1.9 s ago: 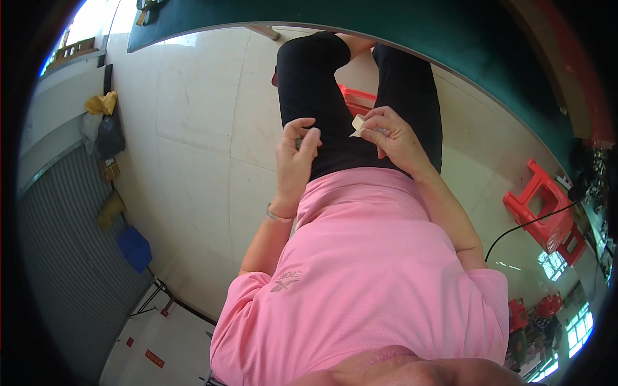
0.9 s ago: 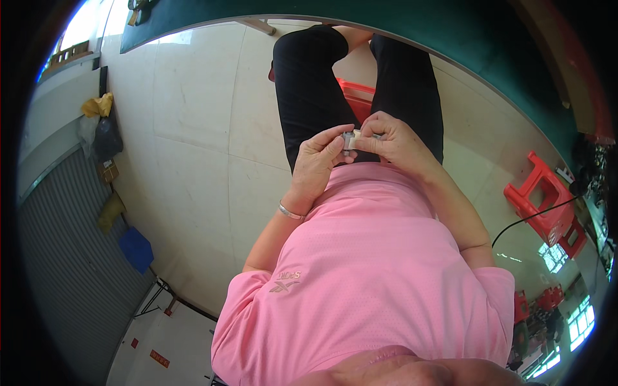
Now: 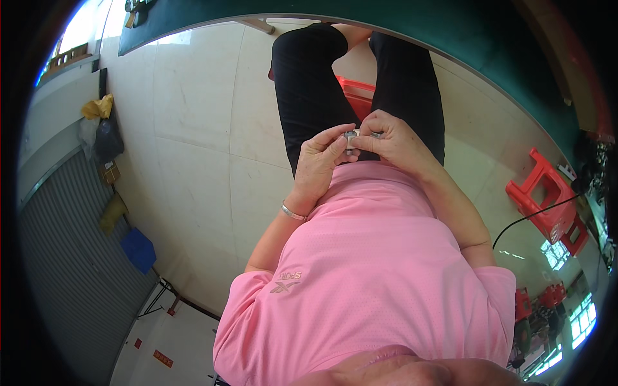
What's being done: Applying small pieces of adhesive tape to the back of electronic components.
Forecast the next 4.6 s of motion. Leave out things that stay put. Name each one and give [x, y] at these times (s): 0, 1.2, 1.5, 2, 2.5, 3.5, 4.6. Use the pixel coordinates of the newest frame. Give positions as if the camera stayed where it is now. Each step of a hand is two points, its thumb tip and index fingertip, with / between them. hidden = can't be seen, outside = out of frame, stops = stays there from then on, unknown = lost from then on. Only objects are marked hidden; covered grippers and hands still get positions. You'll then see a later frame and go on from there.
roll of beige masking tape: hidden [370, 137] [370, 137] [379, 134] [388, 130] [369, 135] [370, 132]
left hand: [343, 138]/[352, 126] [348, 141]/[352, 131] [348, 141]/[352, 134] [346, 139]/[346, 133] [347, 138]/[349, 133] [354, 149]/[350, 133] [344, 142]/[352, 135]

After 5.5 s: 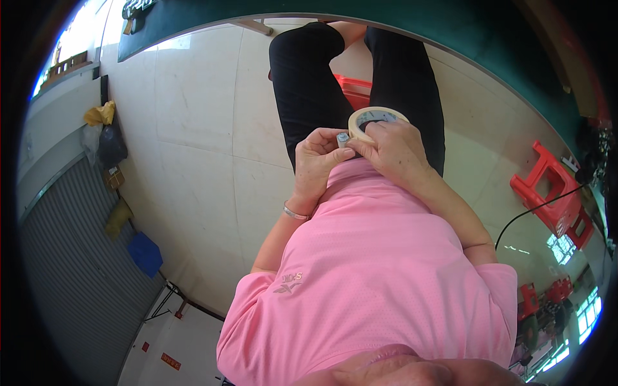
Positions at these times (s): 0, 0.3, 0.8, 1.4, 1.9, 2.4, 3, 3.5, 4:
roll of beige masking tape: [378, 126] [378, 123] [368, 125] [372, 128] [363, 129] [370, 125] stops
left hand: [351, 150]/[347, 135] [345, 146]/[342, 131] [341, 143]/[349, 130] [343, 143]/[349, 134] [346, 149]/[350, 139] [354, 147]/[346, 129] [348, 144]/[345, 131] [345, 137]/[355, 129] [342, 137]/[354, 134]

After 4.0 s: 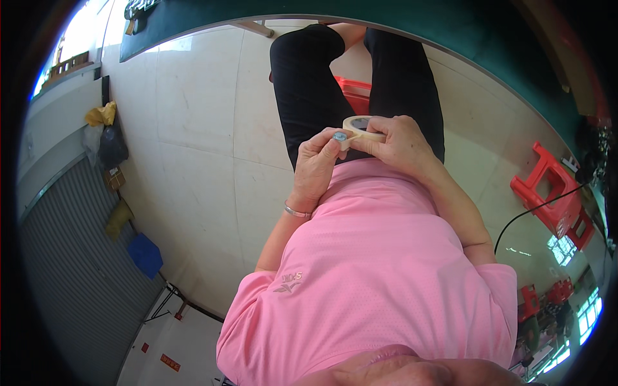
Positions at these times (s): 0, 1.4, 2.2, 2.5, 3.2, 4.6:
roll of beige masking tape: [366, 128] [386, 122] hidden hidden hidden [299, 49]
small silver electronic component: [341, 139] [346, 135] [351, 134] [360, 140] [355, 143] [124, 47]
left hand: [339, 138]/[351, 135] [352, 143]/[352, 131] [356, 139]/[352, 129] [359, 141]/[359, 128] [357, 145]/[357, 133] [123, 49]/[125, 31]
right hand: [353, 144]/[373, 146] [355, 139]/[360, 126] [359, 137]/[359, 135] [361, 139]/[359, 141] [362, 142]/[363, 148] [339, 91]/[284, 8]

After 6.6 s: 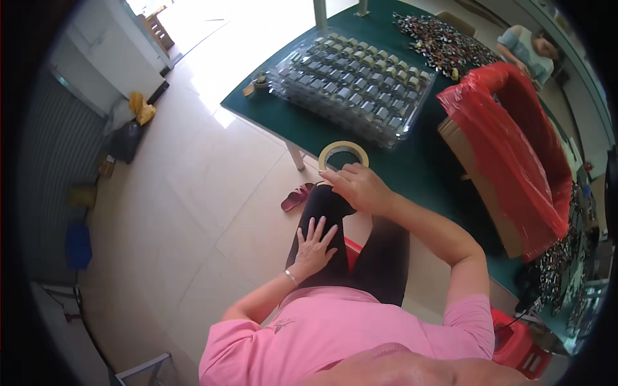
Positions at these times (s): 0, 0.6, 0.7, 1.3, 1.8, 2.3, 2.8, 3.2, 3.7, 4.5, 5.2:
roll of beige masking tape: [344, 162] [349, 169] [378, 183] [422, 194] [428, 182] stops
left hand: [336, 250]/[336, 226] [339, 248]/[339, 233] [338, 248]/[337, 233] [294, 381]/[344, 374] [303, 346]/[320, 346] [403, 352]/[401, 346] [469, 342]/[440, 338] [421, 326]/[414, 332] [434, 364]/[410, 352] outside/[375, 385] [329, 316]/[357, 336]
right hand: [336, 192]/[322, 174] [346, 193]/[335, 168] [371, 208]/[367, 183] [411, 198]/[417, 178] [420, 203]/[427, 192] [428, 206]/[441, 204] [423, 199]/[436, 198] [436, 203]/[443, 208] [438, 201]/[444, 206] [435, 202]/[442, 204] [434, 210]/[443, 213]

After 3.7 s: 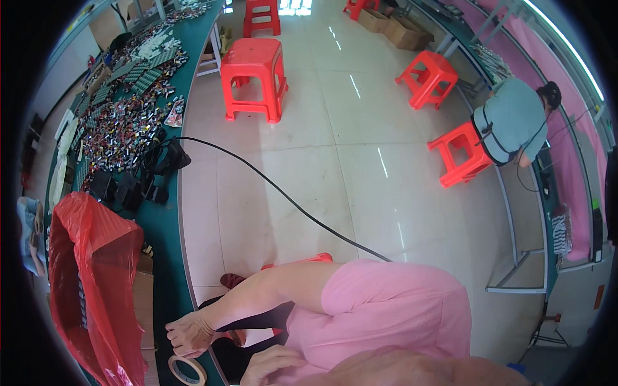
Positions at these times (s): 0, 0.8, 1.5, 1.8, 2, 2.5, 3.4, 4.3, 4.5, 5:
left hand: outside/[300, 359] outside/[350, 363] outside/[322, 377] outside/[310, 381] outside [255, 334]/[241, 333] [241, 336]/[231, 335] [253, 345]/[247, 343] [256, 347]/[250, 345] outside
right hand: [189, 357]/[187, 347] [192, 355]/[186, 347] [196, 357]/[191, 350] [194, 353]/[189, 346] [193, 354]/[185, 349] [259, 349]/[254, 346] [253, 333]/[248, 333] [254, 326]/[253, 323] [254, 329]/[254, 327] [209, 374]/[195, 379]

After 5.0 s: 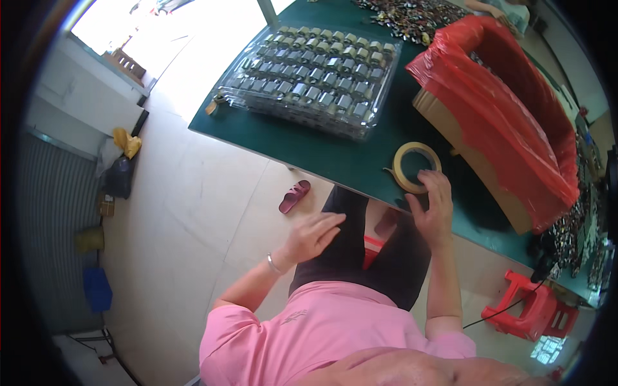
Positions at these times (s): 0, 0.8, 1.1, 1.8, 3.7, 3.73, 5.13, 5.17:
roll of beige masking tape: [416, 168] [416, 168] [416, 168] [417, 165] [362, 269] stops
small silver electronic component: hidden hidden hidden [373, 68] [333, 263] [334, 263] [345, 260] [345, 260]
left hand: [336, 226]/[341, 215] [317, 50]/[318, 46] [372, 73]/[376, 62] [371, 76]/[380, 65] [351, 267]/[346, 262] [351, 267]/[346, 263] [342, 262]/[351, 253] [342, 263]/[351, 253]
right hand: [410, 196]/[421, 178] [410, 195]/[416, 179] [410, 194]/[415, 180] [408, 192]/[414, 180] [355, 274]/[364, 276] [354, 274]/[364, 276] [352, 265]/[359, 271] [352, 265]/[359, 271]

